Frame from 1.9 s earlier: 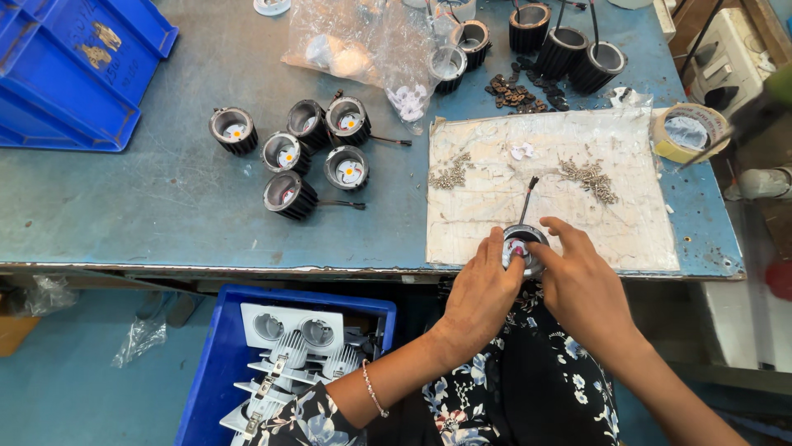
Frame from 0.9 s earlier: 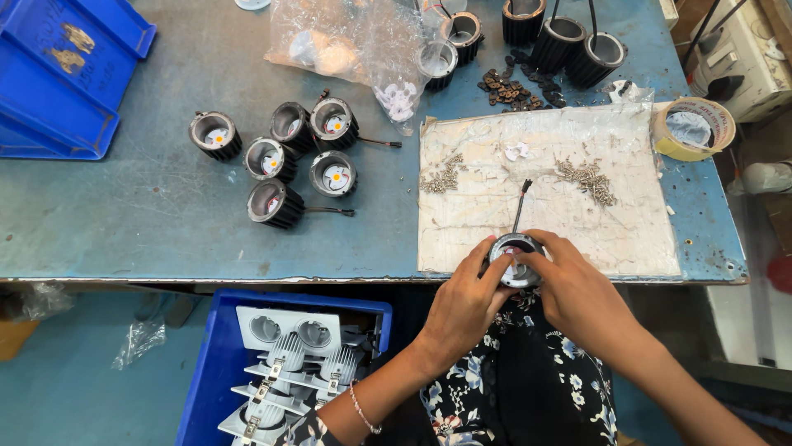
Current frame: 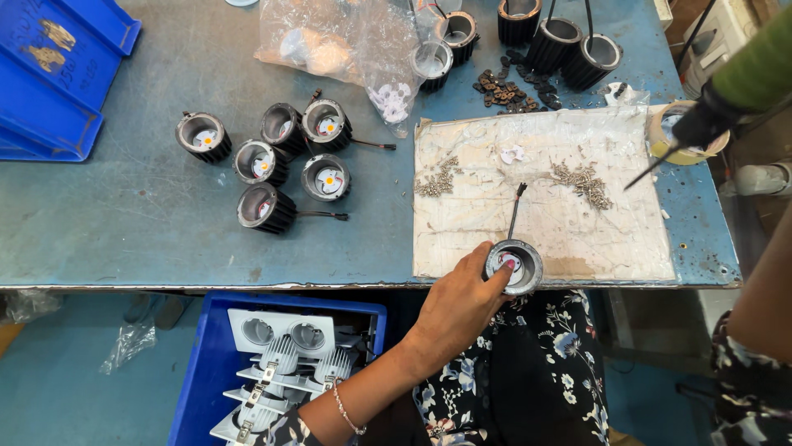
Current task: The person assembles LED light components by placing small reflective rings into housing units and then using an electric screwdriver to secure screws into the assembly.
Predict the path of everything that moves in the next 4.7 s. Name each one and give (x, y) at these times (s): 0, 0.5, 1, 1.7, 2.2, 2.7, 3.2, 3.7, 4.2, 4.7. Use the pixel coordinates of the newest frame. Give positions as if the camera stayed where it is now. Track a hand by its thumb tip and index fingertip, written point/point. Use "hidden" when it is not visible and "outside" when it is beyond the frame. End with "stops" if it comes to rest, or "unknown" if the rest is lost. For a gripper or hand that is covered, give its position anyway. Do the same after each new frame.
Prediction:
green electric screwdriver: (752, 77) (685, 219) (677, 193) (669, 184) (685, 169) (705, 159) (727, 174) (709, 177) (687, 181) (622, 178)
left hand: (509, 296)/(507, 263) (490, 290)/(501, 265) (494, 289)/(502, 264) (515, 292)/(506, 265) (516, 297)/(511, 265) (519, 301)/(511, 269) (540, 301)/(510, 232) (534, 294)/(515, 237) stops
right hand: (735, 140)/(735, 123) (755, 194)/(717, 190) (632, 188)/(633, 168) (594, 187)/(624, 158) (610, 182)/(627, 152) (648, 170)/(649, 152) (654, 205)/(654, 168) (629, 214)/(633, 172) (573, 195)/(603, 179) (530, 206)/(562, 190)

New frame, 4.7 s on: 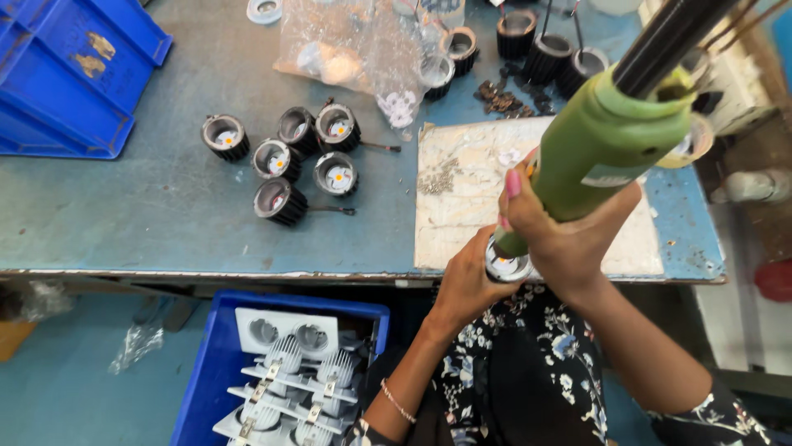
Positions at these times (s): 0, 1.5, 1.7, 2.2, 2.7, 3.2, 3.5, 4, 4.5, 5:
black finned LED housing with wire: (507, 259) (522, 252) stops
green electric screwdriver: (589, 155) (722, 143) (718, 145) (691, 150) (672, 163) (657, 167) (628, 170) (726, 139) (701, 142) (699, 144)
left hand: (526, 280)/(506, 229) (539, 275)/(523, 229) stops
right hand: (511, 176)/(539, 164) (688, 161)/(638, 157) (666, 173)/(627, 162) (638, 183)/(610, 164) (642, 217)/(585, 186) (654, 235)/(575, 198) (614, 234)/(550, 202) (688, 190)/(625, 172) (651, 195)/(607, 171) (672, 189)/(612, 173)

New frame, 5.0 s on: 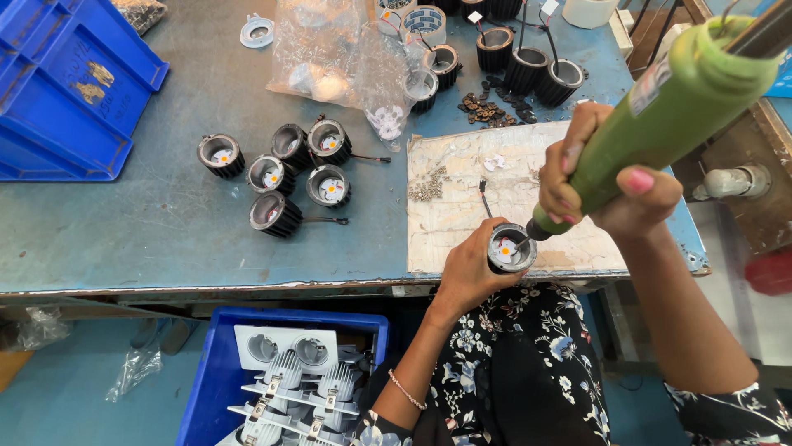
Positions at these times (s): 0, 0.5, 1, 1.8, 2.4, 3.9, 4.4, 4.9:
black finned LED housing with wire: (511, 249) (512, 249) (511, 254) (512, 257) (513, 259) (508, 259) (501, 260) (502, 262)
green electric screwdriver: (643, 130) (650, 130) (675, 96) outside stops
left hand: (526, 272)/(508, 226) (527, 271)/(507, 225) (527, 278)/(507, 228) (536, 284)/(512, 229) (537, 286)/(513, 230) (497, 252)/(501, 229) (491, 251)/(497, 230) (489, 258)/(492, 234)
right hand: (625, 172)/(577, 164) (594, 144)/(575, 171) (712, 102)/(642, 120) (611, 334)/(610, 282) (561, 287)/(576, 246) (521, 262)/(509, 238) (514, 265)/(509, 240) (517, 274)/(508, 241)

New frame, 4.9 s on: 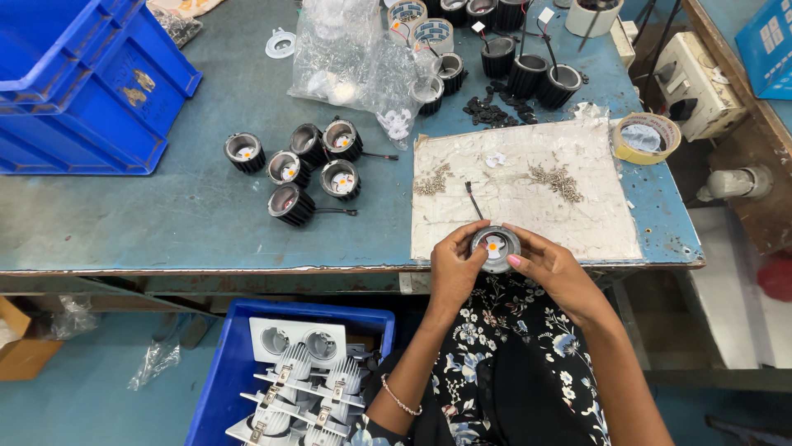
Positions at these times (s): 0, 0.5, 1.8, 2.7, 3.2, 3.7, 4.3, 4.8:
black finned LED housing with wire: (496, 249) (495, 253) (511, 237) (508, 228) stops
left hand: (485, 246)/(488, 224) (484, 249)/(478, 224) (527, 262)/(494, 204) (510, 253)/(507, 210) (511, 250)/(514, 224) stops
right hand: (509, 259)/(503, 230) (509, 267)/(510, 227) (513, 215)/(511, 211) (520, 259)/(523, 248) (531, 265)/(523, 249) (551, 150)/(544, 144) (512, 116)/(514, 113) (530, 208)/(525, 200)

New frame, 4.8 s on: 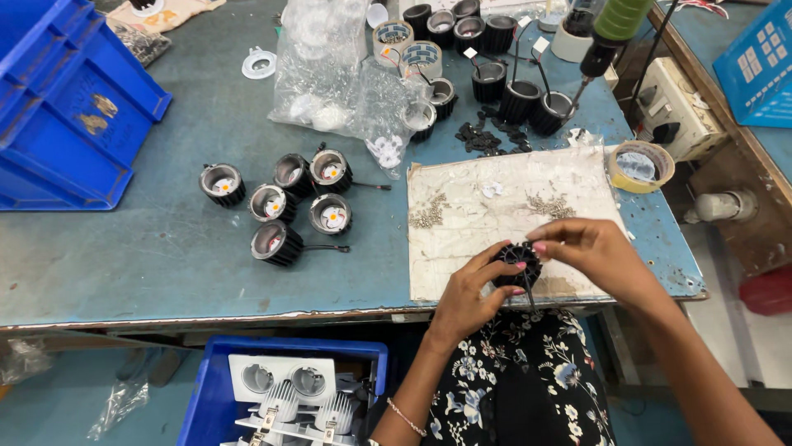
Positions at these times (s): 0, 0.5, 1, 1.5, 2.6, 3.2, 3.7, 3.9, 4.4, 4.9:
left hand: (517, 291)/(523, 270) (518, 293)/(520, 270) (517, 289)/(518, 272) (515, 265)/(516, 260) stops
right hand: (538, 248)/(531, 237) (532, 261)/(527, 257) (532, 267)/(525, 255) (531, 268)/(526, 259) (599, 186)/(598, 182) (565, 199)/(569, 195) (605, 172)/(600, 166) (588, 188)/(584, 183) (573, 206)/(574, 203) (573, 215)/(578, 212)

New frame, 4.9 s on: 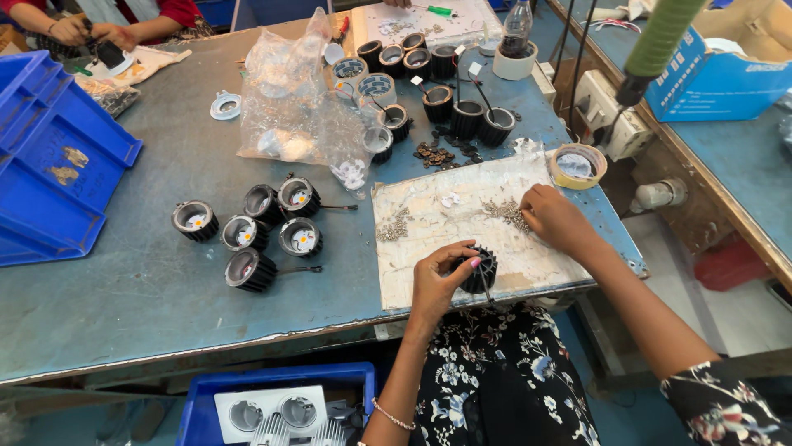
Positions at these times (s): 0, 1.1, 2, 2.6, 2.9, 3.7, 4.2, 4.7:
green electric screwdriver: (660, 37) (660, 37) (599, 35) (668, 29) (649, 37) (568, 99) (555, 106) (539, 112)
right hand: (524, 212)/(528, 209) (512, 141)/(515, 138) (535, 167)/(542, 159) (583, 175)/(580, 160) (658, 42)/(634, 24) (589, 111)/(524, 118) (574, 122)/(513, 128) (551, 127)/(500, 135)

